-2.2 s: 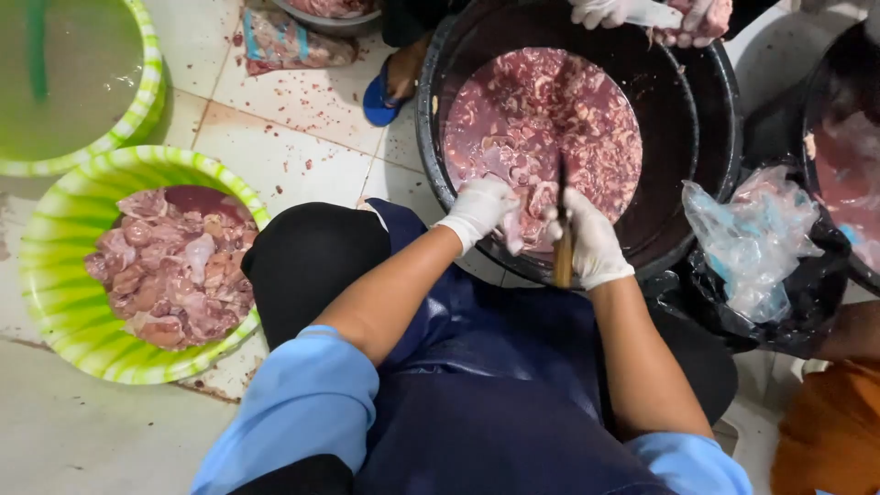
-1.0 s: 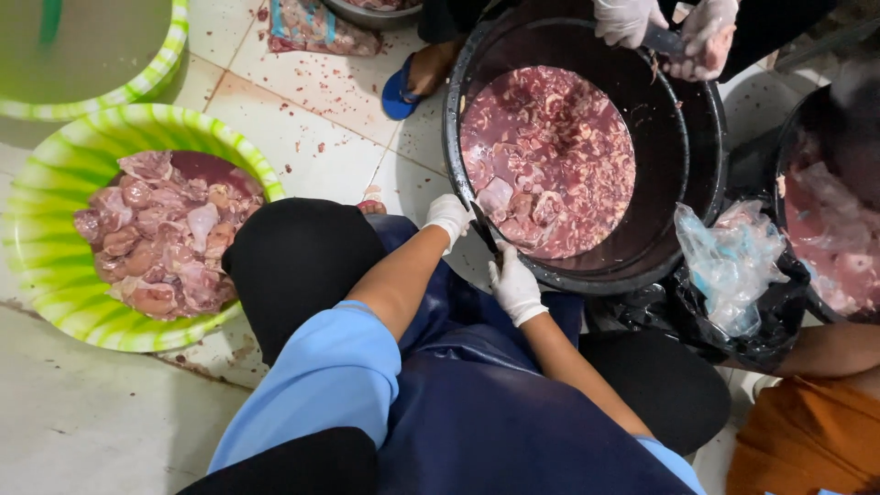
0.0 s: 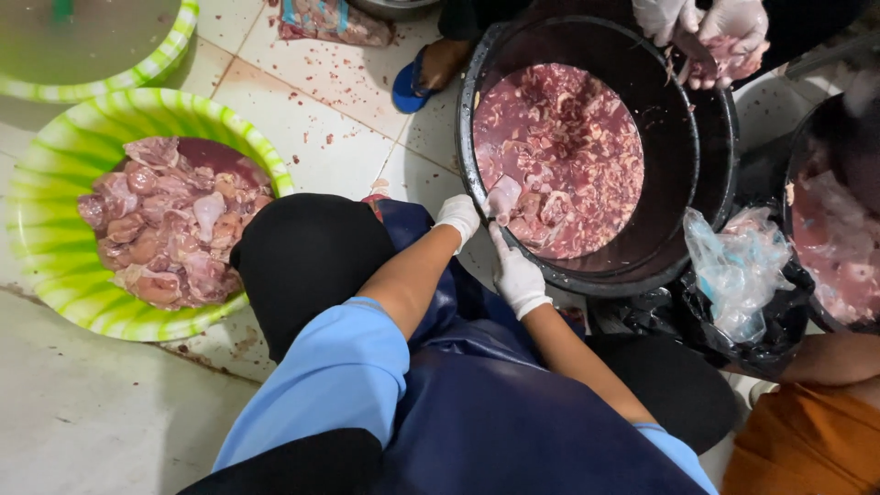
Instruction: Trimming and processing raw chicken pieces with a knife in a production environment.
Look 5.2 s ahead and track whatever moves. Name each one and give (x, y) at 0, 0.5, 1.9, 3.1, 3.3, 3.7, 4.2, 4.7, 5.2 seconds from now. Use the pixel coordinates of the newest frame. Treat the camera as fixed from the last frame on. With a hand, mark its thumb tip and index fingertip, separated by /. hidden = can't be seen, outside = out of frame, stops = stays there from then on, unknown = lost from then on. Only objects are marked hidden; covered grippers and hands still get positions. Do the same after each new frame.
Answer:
wooden-handled knife: hidden hidden (642, 225) (701, 226) (704, 228) (633, 224) (639, 220) (700, 215) (711, 220)
raw chicken drumstick: (502, 197) (503, 195) (533, 185) (537, 188) (538, 189) (598, 194) (602, 198) (665, 221) (661, 226)
left hand: (479, 217)/(472, 215) (477, 215)/(469, 214) (548, 184)/(531, 184) (499, 202)/(495, 195) (537, 191)/(520, 194) (576, 201)/(572, 189) (583, 224)/(580, 211) (608, 220)/(615, 198) (630, 243)/(619, 235)
right hand: (499, 263)/(493, 225) (491, 245)/(480, 216) (646, 258)/(647, 216) (690, 250)/(699, 237) (693, 241)/(705, 216) (634, 220)/(630, 204) (651, 202)/(634, 209) (702, 223)/(688, 203) (683, 252)/(681, 203)

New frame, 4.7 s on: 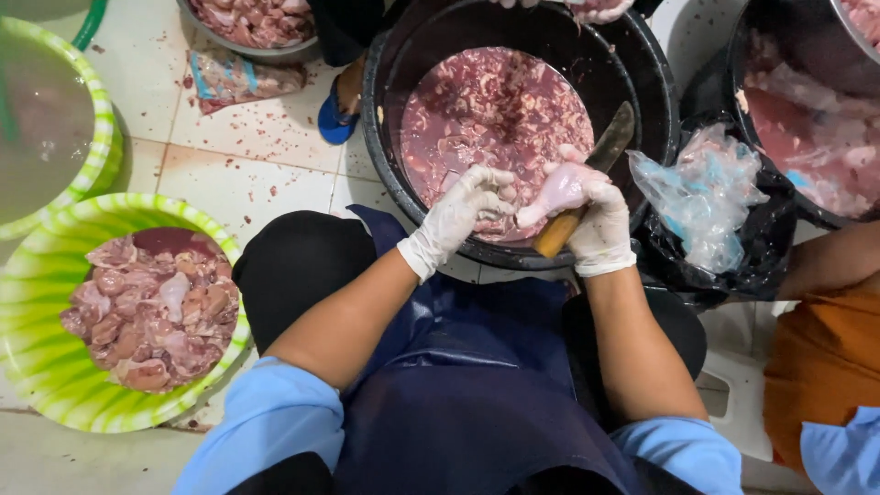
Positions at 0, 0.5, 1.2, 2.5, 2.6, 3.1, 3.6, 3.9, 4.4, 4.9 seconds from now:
wooden-handled knife: (588, 176) (579, 184) (536, 220) (615, 207) (610, 198) (649, 169) (682, 154) (667, 158) (586, 172) (583, 171)
raw chicken drumstick: (558, 191) (548, 200) (492, 192) (102, 265) hidden hidden hidden hidden hidden hidden
raw chicken thigh piece: hidden hidden hidden hidden hidden hidden hidden hidden (521, 191) (499, 199)
left hand: (508, 206)/(512, 181) (532, 223)/(526, 217) (515, 206)/(505, 205) (161, 247)/(123, 245) (199, 198)/(171, 182) (488, 194)/(482, 187) (508, 192)/(510, 181) (502, 204)/(504, 194) (526, 171)/(513, 163) (497, 169)/(468, 161)
right hand: (591, 184)/(576, 167) (562, 223)/(547, 175) (532, 188)/(523, 165) (637, 165)/(623, 173) (629, 163)/(616, 165) (651, 158)/(640, 146) (680, 148)/(667, 138) (669, 141)/(661, 131) (548, 171)/(571, 154) (543, 187)/(562, 177)

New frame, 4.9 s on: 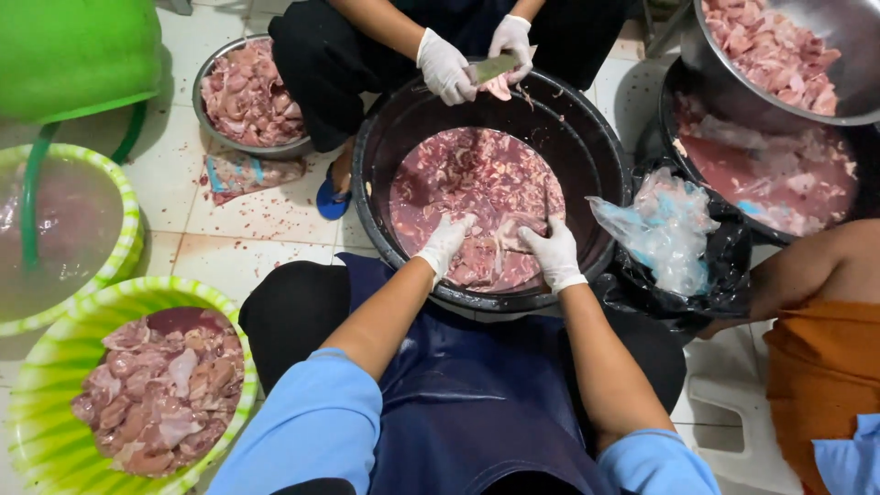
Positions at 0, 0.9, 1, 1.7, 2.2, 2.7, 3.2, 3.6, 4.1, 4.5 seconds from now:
wooden-handled knife: (549, 213) (497, 262) (511, 257) (498, 260) (491, 270) (492, 278) (494, 262) (495, 286) (505, 267) (499, 299)
raw chicken thigh piece: (481, 247) (442, 236) (445, 235) (467, 254) stops
left hand: (475, 220)/(451, 218) (464, 234)/(455, 214) (460, 239)/(454, 212) (475, 262)/(480, 241) (468, 264)/(478, 238) (470, 268)/(470, 244) (467, 263)/(469, 240) (473, 263)/(472, 247) (472, 258)/(459, 229) (475, 268)/(466, 245)
right hand: (516, 231)/(532, 221) (498, 236)/(486, 243) (521, 230)/(498, 232) (500, 249)/(492, 243) (487, 253)/(481, 225) (484, 261)/(481, 230) (497, 245)/(482, 250) (485, 256)/(479, 244) (503, 255)/(496, 234) (480, 269)/(475, 249)

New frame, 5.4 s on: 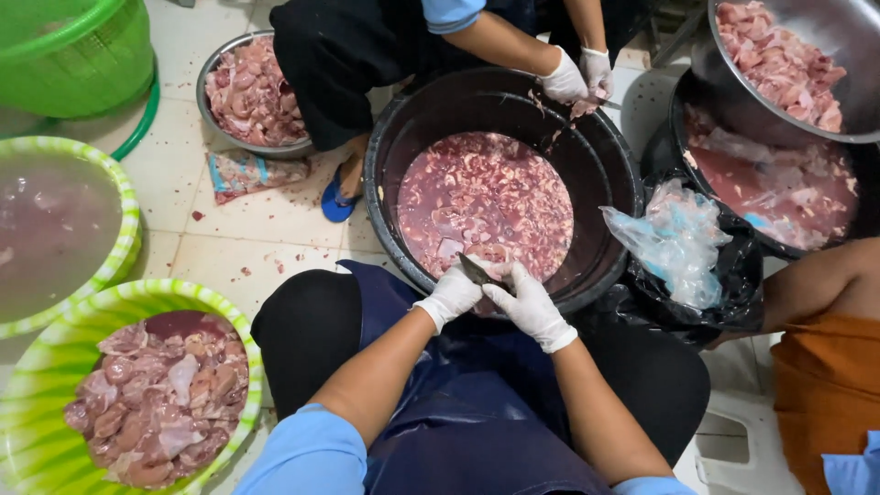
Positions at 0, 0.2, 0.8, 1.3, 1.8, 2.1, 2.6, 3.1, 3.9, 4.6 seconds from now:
wooden-handled knife: (490, 279) (512, 303) (551, 279) (501, 289) (453, 303) (442, 298) (441, 303) (449, 304) (468, 293) (510, 231)
raw chicken thigh piece: (487, 279) (487, 283) (470, 276) (446, 271) (450, 275) (447, 274) (450, 279) (453, 280) (456, 269) (484, 259)
left hand: (495, 278)/(494, 264) (490, 274)/(488, 264) (456, 278)/(453, 279) (435, 283)/(432, 285) (440, 290)/(442, 292) (440, 296)/(442, 296) (441, 301)/(448, 308) (441, 292)/(443, 295) (454, 292)/(456, 293) (506, 277)/(488, 239)
right hand: (479, 290)/(486, 272) (493, 275)/(497, 265) (556, 260)/(547, 268) (493, 298)/(499, 283) (463, 323)/(471, 308) (449, 313)/(462, 310) (447, 321)/(458, 313) (456, 324)/(466, 318) (463, 302)/(470, 284) (484, 252)/(497, 247)

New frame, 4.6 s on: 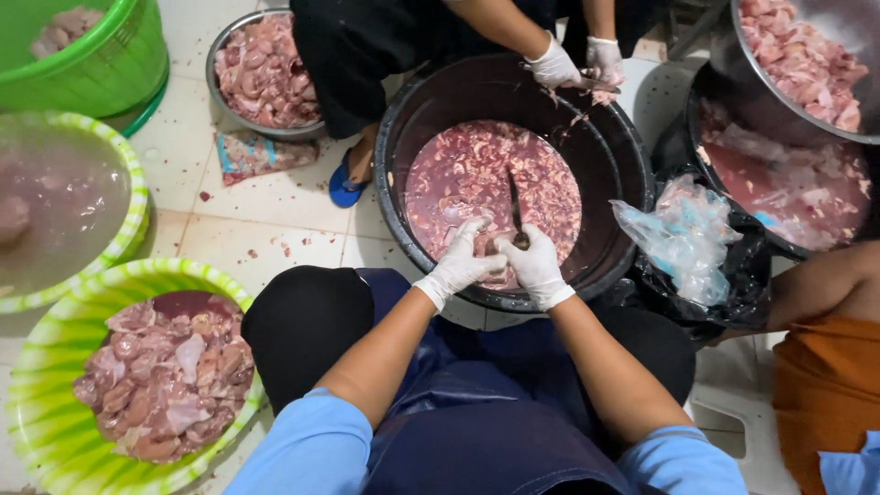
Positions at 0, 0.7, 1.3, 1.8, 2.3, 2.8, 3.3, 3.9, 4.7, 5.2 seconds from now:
wooden-handled knife: (518, 220) (577, 201) (540, 242) (501, 227) (547, 211) (534, 232) (520, 239) (512, 229) (506, 225) (500, 220)
raw chicken thigh piece: (491, 247) (528, 226) (501, 251) (491, 252) (502, 249) (486, 241) (472, 209) (471, 201) (472, 203) (470, 210)
left hand: (513, 266)/(495, 228) (531, 242)/(534, 223) (512, 223)/(511, 237) (510, 260)/(503, 257) (498, 254)/(497, 248) (486, 211)/(493, 219) (479, 214)/(469, 205) stops
right hand: (491, 240)/(504, 236) (547, 204)/(554, 208) (547, 223)/(526, 234) (499, 237)/(499, 221) (548, 188)/(534, 203) (530, 213)/(531, 219) (518, 233)/(516, 243) (515, 240)/(511, 233) (513, 239)/(510, 228) (504, 232)/(505, 213)

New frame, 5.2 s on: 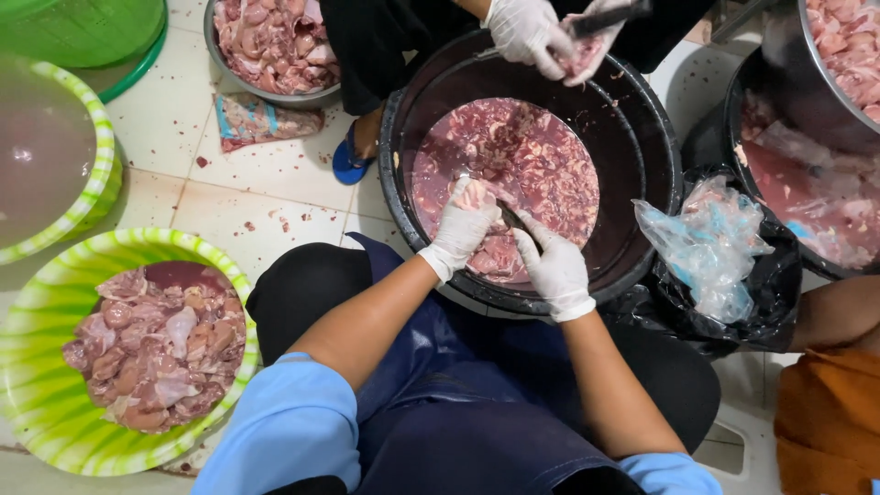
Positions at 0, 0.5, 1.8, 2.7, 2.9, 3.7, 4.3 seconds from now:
wooden-handled knife: (514, 220) (507, 224) (512, 224) (515, 248) (519, 254) (510, 207) (531, 252)
raw chicken thigh piece: (481, 202) (484, 210) (479, 206) (488, 216) (489, 219) (493, 221) (500, 224)
left hand: (497, 206)/(481, 189) (497, 202)/(491, 203) (494, 219)/(487, 203) (509, 215)/(502, 201) (500, 204)/(496, 190) (516, 231)/(508, 210) (519, 225)/(516, 224)
right hand: (517, 235)/(520, 213) (512, 228)/(498, 232) (511, 234)/(513, 217) (521, 222)/(507, 245) (535, 221)/(516, 251) (514, 224)/(523, 198) (542, 215)/(547, 206)

